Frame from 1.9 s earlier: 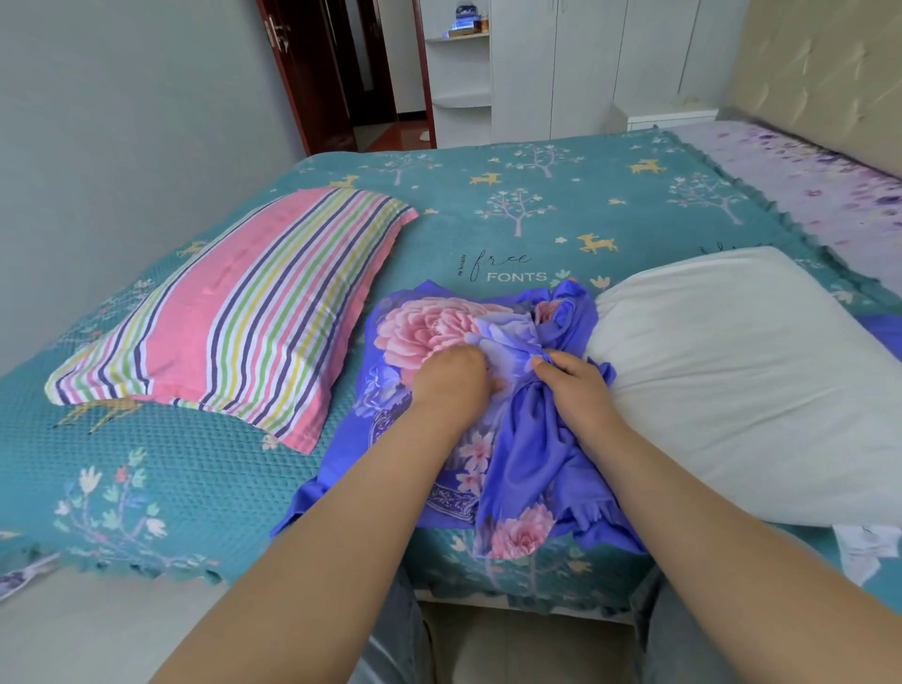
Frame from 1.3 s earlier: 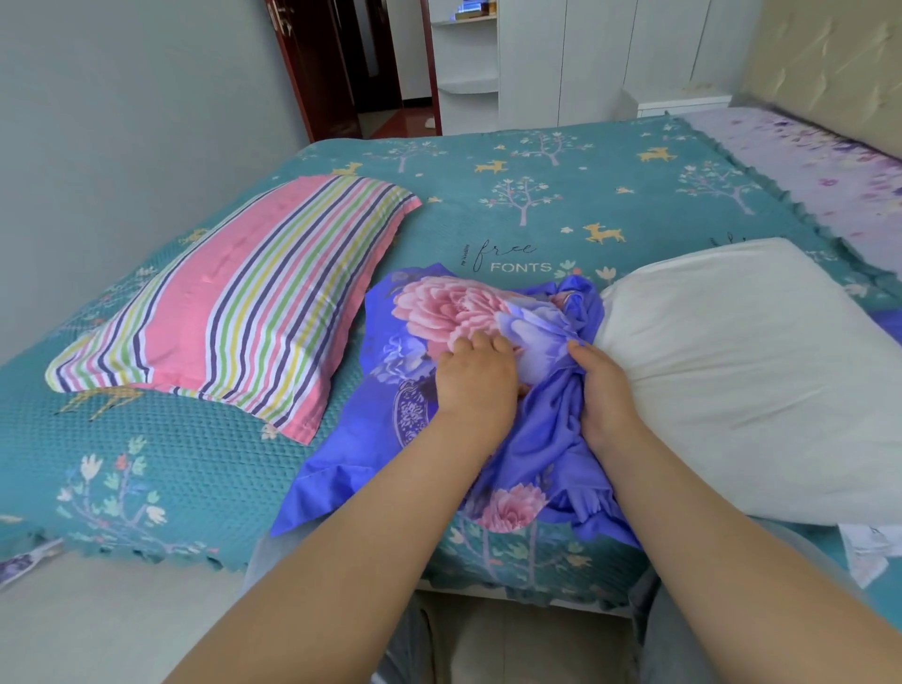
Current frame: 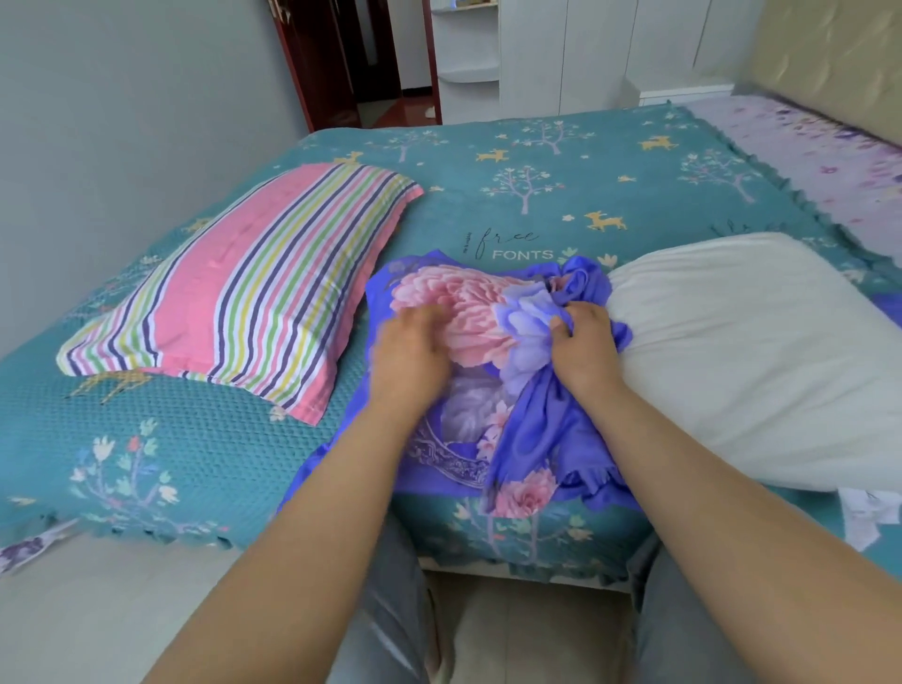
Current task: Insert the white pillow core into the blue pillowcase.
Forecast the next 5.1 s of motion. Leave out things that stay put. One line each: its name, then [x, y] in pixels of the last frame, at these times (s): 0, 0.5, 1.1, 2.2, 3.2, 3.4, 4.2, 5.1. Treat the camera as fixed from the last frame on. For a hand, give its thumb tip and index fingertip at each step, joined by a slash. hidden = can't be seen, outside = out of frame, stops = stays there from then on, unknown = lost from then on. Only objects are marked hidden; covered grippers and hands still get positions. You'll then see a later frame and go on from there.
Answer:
blue floral pillowcase: [476, 388] [480, 365] [520, 346] [558, 354] [559, 372] [566, 361] [557, 193] [459, 211]
white pillow core: [740, 355] [766, 373] [747, 460] [687, 264] [830, 460] [829, 473] [838, 115] [582, 264]
left hand: [441, 334]/[443, 317] [416, 310]/[410, 330] [336, 328]/[305, 352] [434, 284]/[423, 265] [525, 306]/[509, 284] [529, 260]/[502, 247] [511, 124]/[496, 110] [523, 340]/[522, 333]
right hand: [558, 319]/[563, 315] [485, 349]/[564, 327] [791, 355]/[803, 352] [713, 291]/[732, 272] [641, 256]/[671, 272] [665, 255]/[695, 253] [785, 79]/[792, 11] [560, 330]/[602, 273]

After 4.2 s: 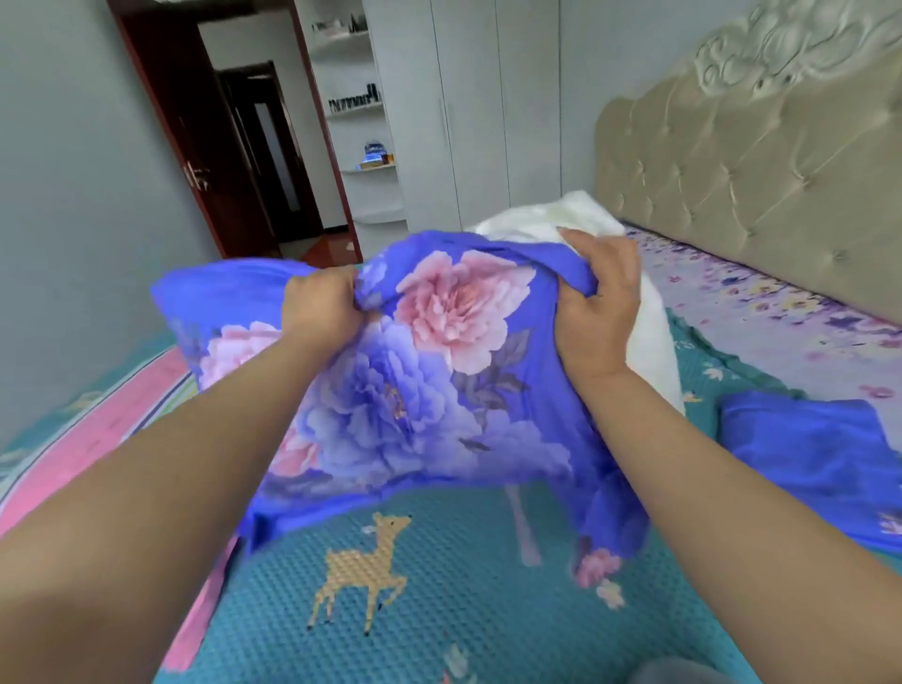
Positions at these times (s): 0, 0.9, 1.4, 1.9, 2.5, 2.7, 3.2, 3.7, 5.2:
blue floral pillowcase: [416, 374] [345, 376] [335, 385] [323, 391] [356, 376] [371, 366] [375, 355] [434, 510] [381, 391]
white pillow core: [627, 289] [470, 410] [458, 362] [442, 416] [453, 434] [449, 428] [447, 424] [419, 415] [454, 502]
left hand: [370, 309]/[353, 300] [427, 500]/[428, 489] [360, 470]/[382, 458] [336, 569]/[352, 557] [475, 506]/[453, 425] [460, 494]/[483, 422] [385, 405]/[377, 388] [426, 446]/[436, 363] [319, 606]/[316, 601]
right hand: [571, 278]/[558, 233] [460, 487]/[490, 420] [472, 396]/[459, 354] [430, 496]/[419, 460] [508, 493]/[501, 498] [526, 463]/[525, 439] [504, 438]/[506, 441] [511, 432]/[501, 426] [424, 621]/[373, 508]

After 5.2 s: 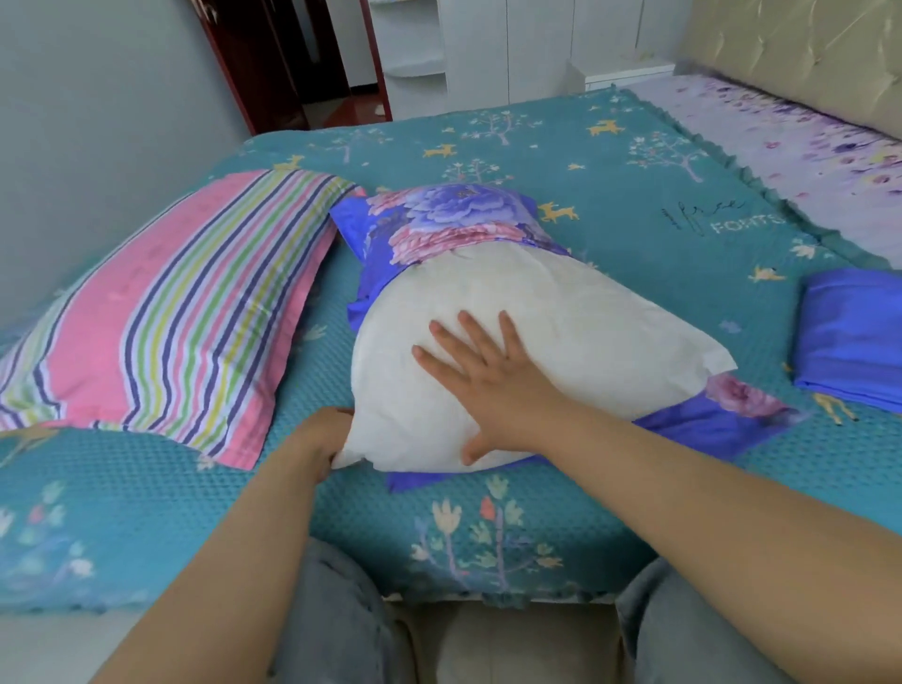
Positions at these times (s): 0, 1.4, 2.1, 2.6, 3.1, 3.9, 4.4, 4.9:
blue floral pillowcase: [430, 233] [436, 239] [429, 249] [448, 256] [448, 248] [446, 264] [441, 260] [427, 271]
white pillow core: [507, 346] [504, 382] [523, 382] [509, 399] [509, 383] [509, 396] [502, 384] [526, 378]
left hand: [367, 432]/[363, 430] [429, 282]/[428, 266] [459, 324]/[438, 336] [373, 360]/[371, 351] [399, 306]/[392, 293] [377, 375]/[377, 376] [395, 358]/[384, 365] [423, 365]/[387, 334]
right hand: [470, 451]/[423, 344] [458, 358]/[472, 315] [476, 315]/[494, 280] [628, 313]/[636, 307] [603, 281]/[595, 268] [614, 294]/[630, 291] [573, 279]/[557, 239] [417, 415]/[421, 350]

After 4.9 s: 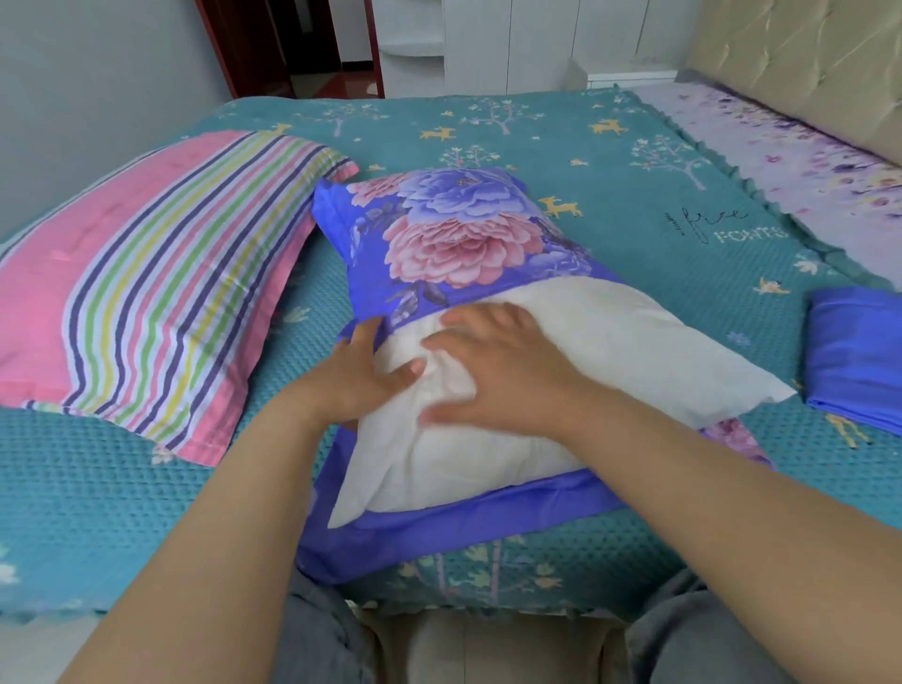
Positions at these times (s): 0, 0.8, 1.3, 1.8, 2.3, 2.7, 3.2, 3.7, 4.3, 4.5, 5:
blue floral pillowcase: [437, 254] [384, 270] [399, 266] [467, 433] [473, 416] [465, 412] [432, 253] [493, 264] stops
white pillow core: [543, 381] [560, 344] [570, 336] [560, 287] [536, 272] [561, 305] [574, 355] [588, 378] [615, 356] [579, 360] [593, 356]
left hand: [428, 359]/[386, 321] [437, 438]/[431, 389] [436, 406]/[418, 351] [464, 394]/[442, 371] [468, 357]/[450, 352] [474, 372]/[450, 355] [486, 404]/[442, 324] [494, 384]/[487, 313] [528, 327]/[508, 333] [498, 309]/[494, 282] [591, 322]/[559, 300]
right hand: [422, 416]/[426, 342] [485, 306]/[491, 303] [512, 299]/[520, 311] [517, 218]/[528, 210] [436, 287]/[445, 291] [472, 309]/[475, 328] [492, 293]/[470, 311] [529, 315]/[487, 350] [510, 368]/[504, 319] [527, 365]/[528, 322] [681, 313]/[732, 318]

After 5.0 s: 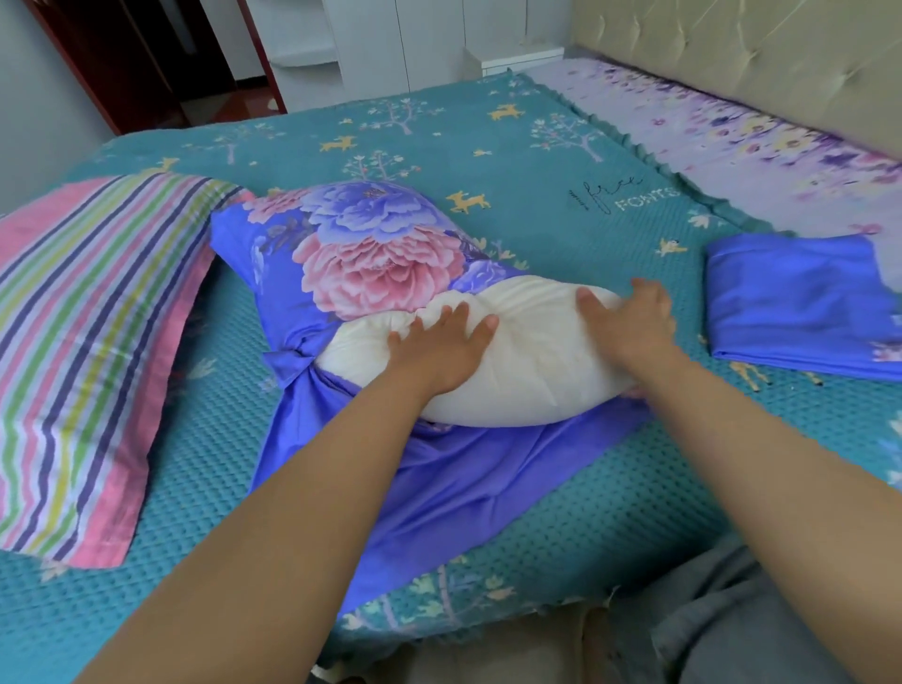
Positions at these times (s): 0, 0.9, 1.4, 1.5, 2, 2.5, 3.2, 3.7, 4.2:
blue floral pillowcase: [374, 289] [374, 289] [374, 289] [374, 289] [374, 289] [374, 289] [374, 289] [362, 391] [336, 355]
white pillow core: [507, 353] [440, 356] [410, 356] [406, 357] [391, 356] [422, 360] [419, 337] [390, 304] [411, 291]
left hand: [494, 321]/[465, 302] [462, 386]/[444, 325] [405, 362]/[420, 345] [385, 336]/[408, 337] [417, 373]/[373, 311] [468, 454]/[429, 329] [431, 389]/[421, 317] [381, 318]/[375, 282] [391, 332]/[395, 295]
right hand: [579, 295]/[630, 289] [440, 303]/[436, 316] [413, 325]/[409, 320] [397, 341]/[390, 331] [375, 369]/[362, 317] [422, 334]/[424, 281] [457, 313]/[437, 280] [401, 422]/[409, 366] [437, 344]/[444, 339]

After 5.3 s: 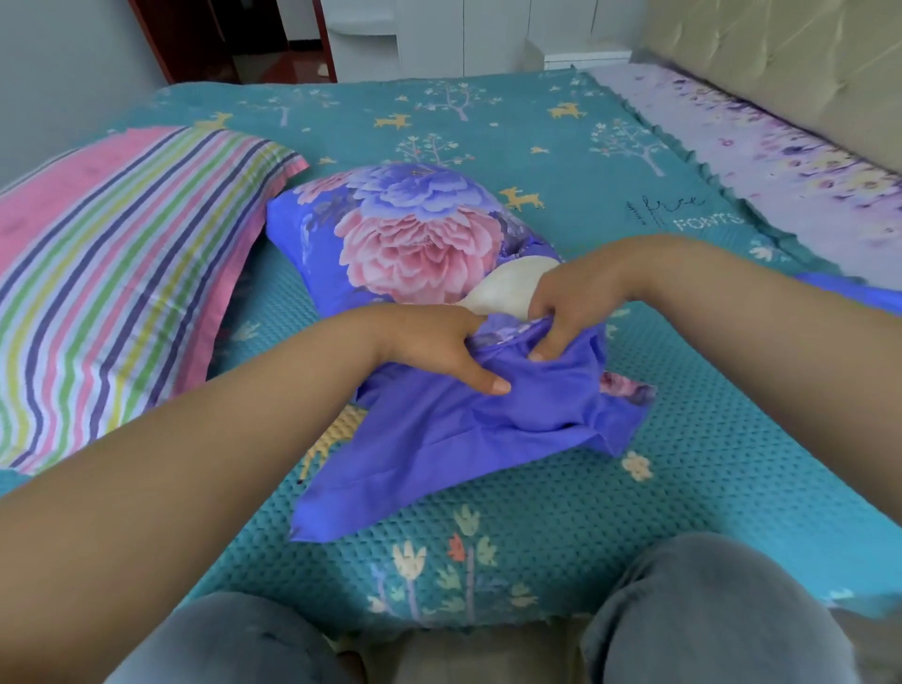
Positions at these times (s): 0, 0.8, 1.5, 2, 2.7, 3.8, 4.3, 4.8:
blue floral pillowcase: [444, 338] [492, 356] [482, 345] [518, 344] [553, 364] [521, 361] [529, 356] [514, 334]
white pillow core: [505, 289] [538, 304] [385, 339] [597, 294] [607, 318] [468, 332] [437, 340] [437, 323]
left hand: [508, 386]/[497, 369] [577, 408]/[544, 372] [510, 312]/[514, 349] [587, 336]/[560, 329] [668, 320]/[659, 364] [657, 467]/[609, 430] [643, 463]/[633, 404] [606, 396]/[592, 346]
right hand: [530, 367]/[562, 343] [581, 316]/[581, 296] [555, 342]/[579, 332] [626, 317]/[670, 346] [662, 334]/[696, 365] [647, 370]/[662, 357] [643, 311]/[686, 348] [662, 384]/[683, 386]

